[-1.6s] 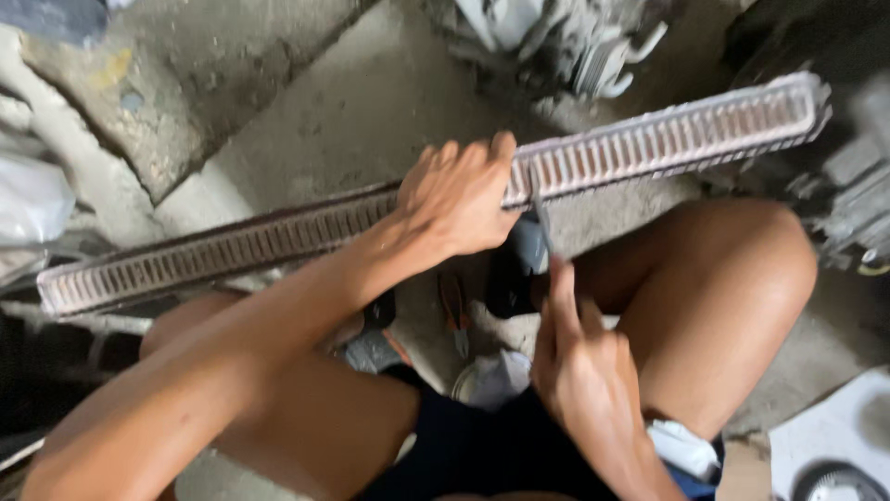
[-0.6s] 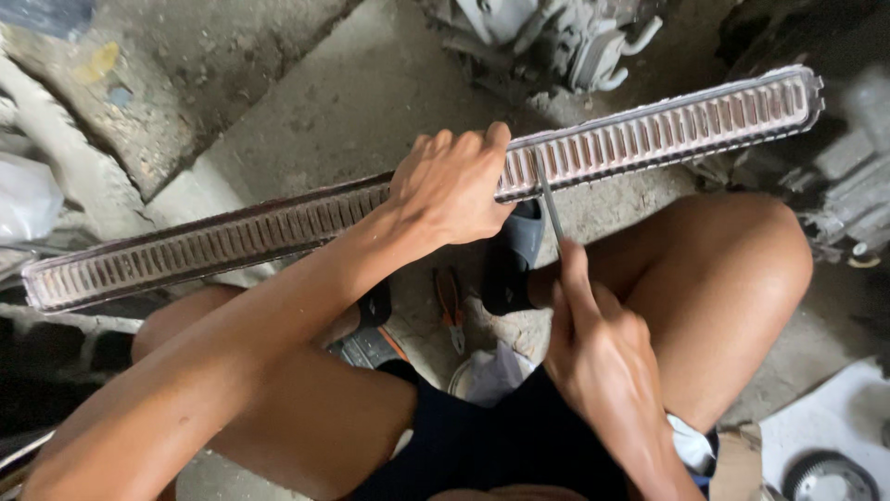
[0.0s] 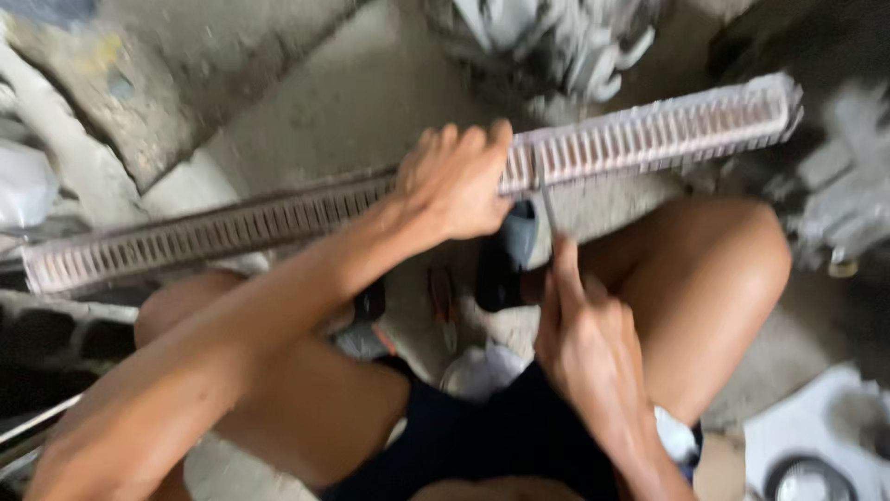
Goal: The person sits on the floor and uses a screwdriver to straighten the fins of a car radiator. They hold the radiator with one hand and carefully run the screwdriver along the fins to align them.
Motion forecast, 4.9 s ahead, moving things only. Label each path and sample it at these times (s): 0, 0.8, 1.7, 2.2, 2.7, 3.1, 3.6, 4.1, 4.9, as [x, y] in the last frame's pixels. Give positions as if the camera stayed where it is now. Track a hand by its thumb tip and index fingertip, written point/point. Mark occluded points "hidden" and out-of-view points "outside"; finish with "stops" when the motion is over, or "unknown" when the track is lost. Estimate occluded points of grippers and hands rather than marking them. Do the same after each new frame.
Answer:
car radiator core: [417, 192] [385, 197] [385, 190] [387, 199] [390, 202] [387, 199] [382, 197] [386, 203] [397, 207]
flathead screwdriver with black and red handle: [559, 245] [581, 256] [591, 278] [585, 263] [586, 266] [583, 263] [595, 264] [596, 258] [588, 246]
left hand: [503, 200]/[490, 138] [502, 205]/[496, 129] [490, 194]/[490, 116] [505, 204]/[496, 133] [493, 207]/[491, 136] [493, 203]/[488, 141] stops
right hand: [553, 298]/[565, 243] [581, 306]/[591, 250] [591, 328]/[603, 273] [579, 299]/[594, 242] [587, 299]/[595, 246] [576, 295]/[584, 242] [602, 310]/[612, 257] [598, 291]/[605, 241] [596, 291]/[604, 242]

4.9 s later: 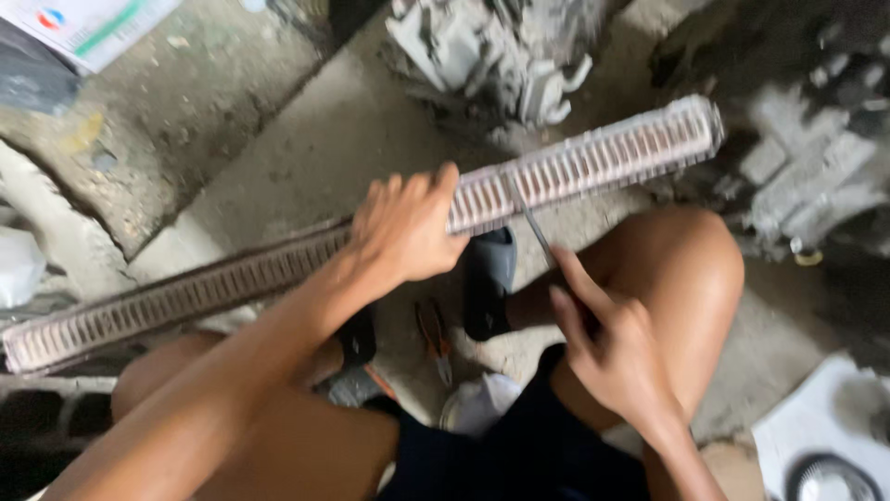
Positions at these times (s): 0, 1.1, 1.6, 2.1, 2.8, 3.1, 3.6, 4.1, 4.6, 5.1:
car radiator core: [369, 244] [395, 254] [387, 252] [371, 258] [368, 240] [365, 236] [367, 241] [366, 243] [371, 237] [371, 235]
flathead screwdriver with black and red handle: [552, 259] [668, 264] [579, 305] [579, 292] [577, 273] [573, 264] [570, 252] [574, 257] [573, 264] [626, 253]
left hand: [459, 234]/[445, 176] [449, 259]/[433, 216] [498, 251]/[462, 197] [508, 241]/[487, 172] [482, 235]/[486, 171] [480, 230]/[482, 157] [484, 231]/[487, 158] [477, 225]/[486, 161] [479, 228]/[483, 164] [477, 231]/[474, 166]
right hand: [565, 301]/[566, 253] [663, 317]/[679, 271] [592, 350]/[592, 295] [582, 346]/[589, 285] [577, 311]/[580, 264] [573, 304]/[576, 253] [571, 297]/[578, 246] [572, 293]/[579, 249] [572, 302]/[581, 254] [626, 290]/[638, 243]

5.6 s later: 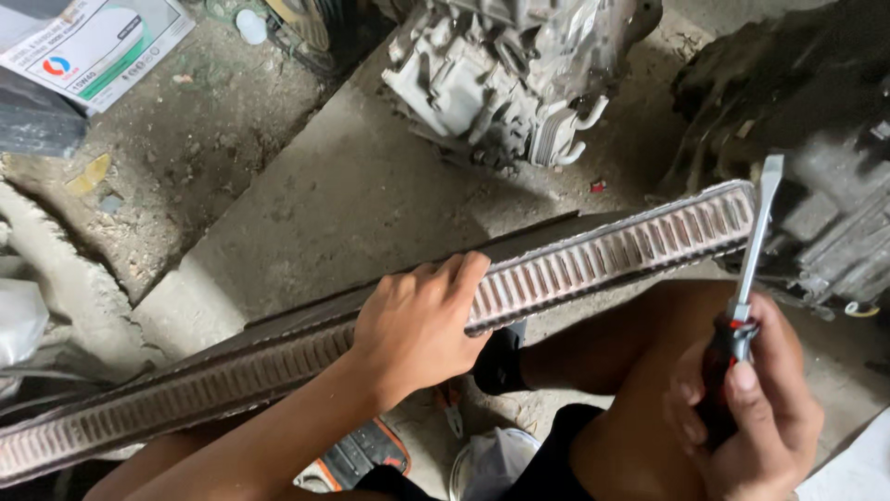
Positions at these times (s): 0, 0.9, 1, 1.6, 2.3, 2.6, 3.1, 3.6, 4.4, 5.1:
car radiator core: [382, 331] [398, 325] [393, 325] [386, 328] [304, 307] [307, 301] [299, 294] [342, 273] [359, 340] [383, 338]
flathead screwdriver with black and red handle: [741, 303] [714, 318] [705, 316] [597, 337] [323, 83] [354, 134] [366, 131] outside [657, 374] [677, 381]
left hand: [486, 321]/[471, 269] [483, 322]/[467, 272] [483, 320]/[468, 270] [459, 321]/[466, 251] [369, 238]/[345, 238] [348, 248]/[336, 237] [343, 235]/[338, 217] [456, 248]/[444, 176] [509, 299]/[492, 218] [605, 303]/[580, 224]
right hand: [746, 373]/[747, 302] [711, 386]/[715, 318] [706, 383]/[711, 314] [591, 394]/[608, 321] [345, 148]/[327, 60] [382, 181]/[385, 151] [395, 171]/[398, 142] outside [645, 411]/[666, 378] [681, 439]/[709, 390]

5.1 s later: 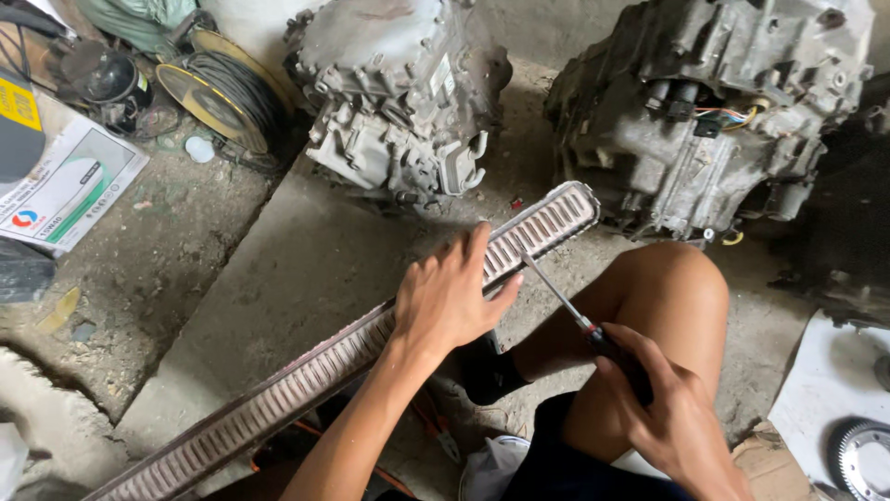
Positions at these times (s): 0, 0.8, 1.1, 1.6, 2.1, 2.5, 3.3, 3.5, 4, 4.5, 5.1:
car radiator core: [341, 356] [355, 358] [358, 357] [361, 355] [362, 356] [362, 347] [351, 342] [351, 343] [351, 354] [356, 344] [354, 351]
flathead screwdriver with black and red handle: [587, 326] [619, 327] [617, 327] [593, 335] [577, 322] [563, 292] [574, 296] [574, 299] [602, 303] [591, 292] [594, 300]
left hand: [512, 279]/[478, 225] [520, 281]/[481, 226] [518, 283]/[480, 231] [518, 281]/[472, 241] [527, 271]/[475, 231] [533, 260]/[487, 225] [533, 247]/[484, 206] [531, 249]/[485, 210] [537, 258]/[490, 210] [538, 251]/[491, 206] [539, 262]/[493, 217]
right hand: [602, 370]/[613, 326] [650, 370]/[647, 325] [652, 370]/[644, 325] [614, 384]/[612, 327] [586, 376]/[590, 319] [572, 333]/[580, 289] [579, 330]/[583, 289] [581, 343]/[589, 296] [610, 343]/[616, 299] [592, 320]/[595, 286] [597, 337]/[602, 293]

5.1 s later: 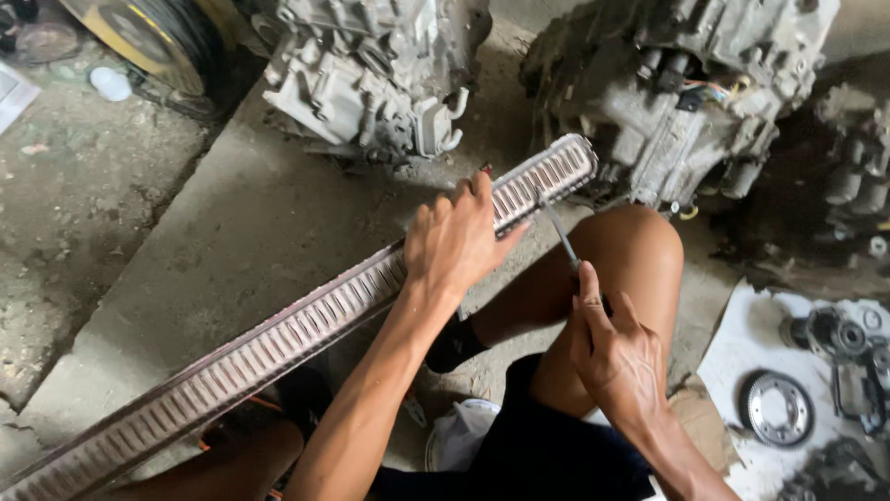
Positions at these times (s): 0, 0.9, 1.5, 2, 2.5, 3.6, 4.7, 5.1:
car radiator core: [320, 320] [315, 321] [333, 302] [335, 319] [335, 319] [304, 283] [321, 258] [321, 249]
flathead screwdriver with black and red handle: [574, 266] [564, 250] [544, 255] [538, 246] [492, 295] [316, 379] [244, 425] [260, 384]
left hand: [519, 228]/[472, 179] [521, 227]/[476, 173] [529, 225]/[481, 173] [217, 194]/[212, 202] [194, 228]/[149, 270] [257, 354]/[190, 320] [276, 348]/[191, 303] [275, 345]/[193, 297]
right hand: [575, 302]/[584, 259] [567, 286]/[576, 245] [537, 293]/[550, 255] [522, 276]/[525, 249] [500, 325]/[493, 281] [339, 415]/[316, 364] [243, 440]/[211, 382] [292, 426]/[275, 368]

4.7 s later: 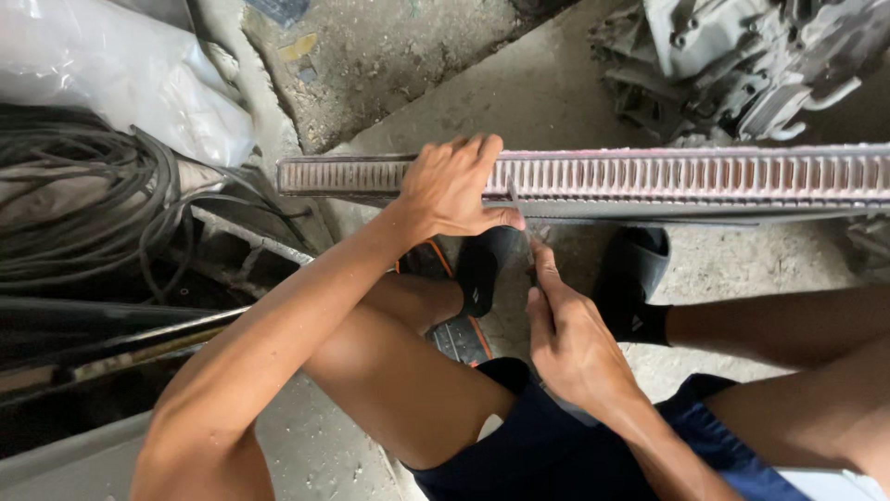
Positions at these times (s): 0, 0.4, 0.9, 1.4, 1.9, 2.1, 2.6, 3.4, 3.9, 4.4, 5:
car radiator core: [591, 177] [596, 169] [597, 166] [597, 165] [568, 185] [563, 185] [561, 199] [574, 158] [584, 161] [591, 157] [560, 149]
flathead screwdriver with black and red handle: [533, 256] [528, 239] [529, 239] [527, 238] [568, 361] [571, 352] [513, 322] [491, 231] [486, 237] [550, 283] [822, 498]
left hand: [522, 225]/[485, 152] [522, 223]/[488, 149] [520, 219]/[487, 147] [518, 210]/[483, 150] [449, 146]/[453, 152] [430, 200]/[417, 149] [451, 235]/[438, 158] [475, 194]/[451, 138] [465, 187]/[450, 143] [461, 187]/[451, 138] [454, 182]/[432, 139]
right hand: [525, 266]/[531, 209] [533, 286]/[541, 235] [534, 276]/[539, 226] [529, 280]/[533, 228] [568, 379]/[570, 342] [570, 364]/[574, 336] [517, 356]/[513, 312] [489, 267]/[487, 208] [481, 267]/[485, 210] [549, 314]/[562, 262] outside/[810, 480]

